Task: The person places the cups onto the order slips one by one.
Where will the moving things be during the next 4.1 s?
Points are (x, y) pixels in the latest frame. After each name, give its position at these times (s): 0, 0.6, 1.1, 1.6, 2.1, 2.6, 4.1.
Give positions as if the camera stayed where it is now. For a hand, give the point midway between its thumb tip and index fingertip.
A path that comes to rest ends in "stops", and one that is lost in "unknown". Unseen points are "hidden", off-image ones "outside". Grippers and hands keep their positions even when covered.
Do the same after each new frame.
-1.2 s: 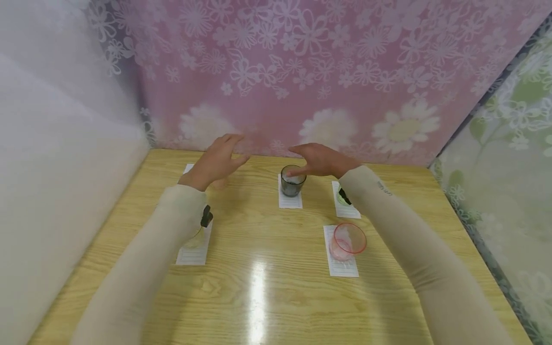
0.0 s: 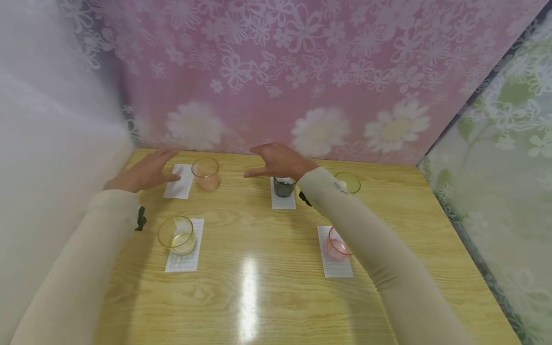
orange translucent cup: (206, 173) (206, 173) (206, 173) (206, 173) (206, 173) (203, 172) (196, 166)
white paper order slip: (179, 181) (179, 181) (179, 181) (179, 181) (179, 181) (179, 181) (195, 190)
left hand: (186, 165) (183, 176) (186, 178) (187, 182) (185, 182) (186, 182) (203, 190)
right hand: (253, 162) (241, 166) (232, 169) (224, 170) (217, 166) (214, 168) (207, 166)

